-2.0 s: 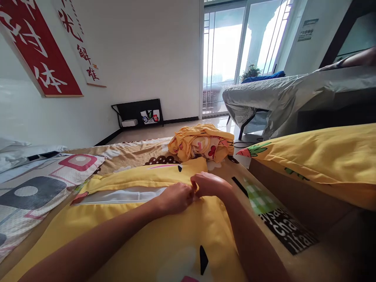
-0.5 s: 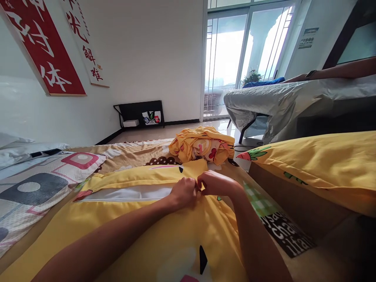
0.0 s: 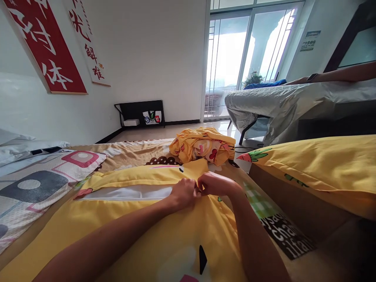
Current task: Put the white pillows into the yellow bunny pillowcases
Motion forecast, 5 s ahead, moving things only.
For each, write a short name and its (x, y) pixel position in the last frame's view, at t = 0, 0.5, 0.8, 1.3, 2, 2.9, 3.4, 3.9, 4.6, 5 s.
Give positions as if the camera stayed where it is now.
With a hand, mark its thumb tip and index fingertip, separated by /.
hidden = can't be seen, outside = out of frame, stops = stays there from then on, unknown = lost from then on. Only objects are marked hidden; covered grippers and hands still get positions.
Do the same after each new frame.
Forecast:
left hand: (198, 189)/(198, 193) (197, 192)/(197, 191) (201, 187)/(200, 190) (197, 188)/(197, 193) (185, 184)/(184, 190) (179, 186)/(175, 190) (168, 183)/(163, 188) (161, 183)/(156, 187) (148, 185)/(144, 189) (132, 185)/(128, 190)
right hand: (204, 195)/(201, 194) (202, 195)/(205, 193) (203, 193)/(207, 189) (203, 195)/(208, 189) (192, 190)/(191, 187) (195, 191)/(198, 191) (197, 193)/(198, 192) stops

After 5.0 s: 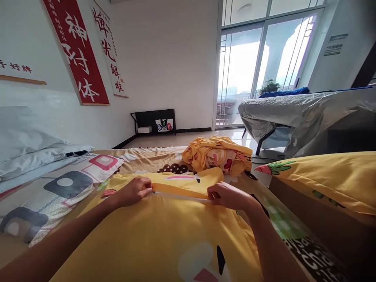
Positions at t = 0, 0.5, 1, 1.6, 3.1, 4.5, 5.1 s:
pillow in yellow bunny pillowcase: (167, 232) (161, 233) (161, 232) (158, 233) stops
left hand: (152, 189)/(148, 194) (138, 187)/(134, 192) (129, 188)/(128, 193) (117, 190)/(113, 195) (95, 193)/(100, 194) (111, 195)/(109, 199) (109, 198)/(107, 203)

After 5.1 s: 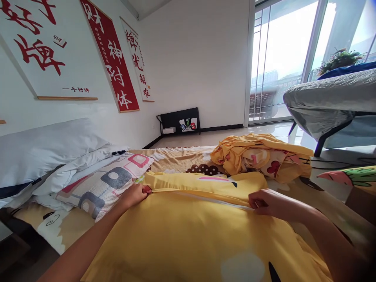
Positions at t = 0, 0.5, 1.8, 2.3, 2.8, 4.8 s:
pillow in yellow bunny pillowcase: (193, 235) (193, 235) (190, 234) (184, 233) (184, 233) (189, 235)
left hand: (147, 193)/(145, 197) (146, 193)/(150, 194) (144, 191)/(146, 190) (147, 199)/(148, 197) (123, 211)/(130, 200) (136, 191)/(135, 184)
right hand: (257, 213)/(260, 211) (257, 212)/(260, 212) (224, 198)/(219, 180) (225, 215)/(224, 198) unknown

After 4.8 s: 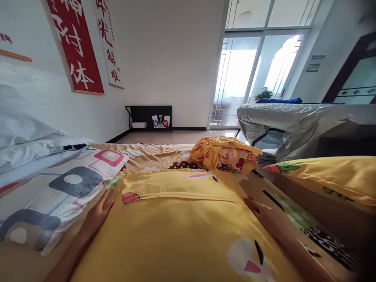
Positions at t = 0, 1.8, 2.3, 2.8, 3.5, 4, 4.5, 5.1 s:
pillow in yellow bunny pillowcase: (176, 232) hidden hidden (180, 238) (180, 238) (183, 235) (182, 229) (188, 205)

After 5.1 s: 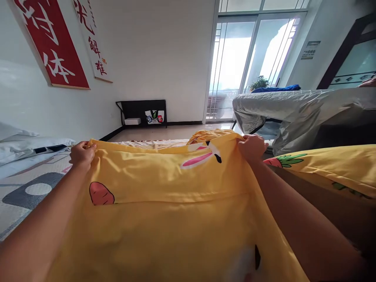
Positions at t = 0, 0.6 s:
pillow in yellow bunny pillowcase: (173, 223) (171, 236)
left hand: (95, 145)/(90, 145) (163, 175)/(164, 169)
right hand: (240, 139)/(242, 139) (175, 174)/(176, 173)

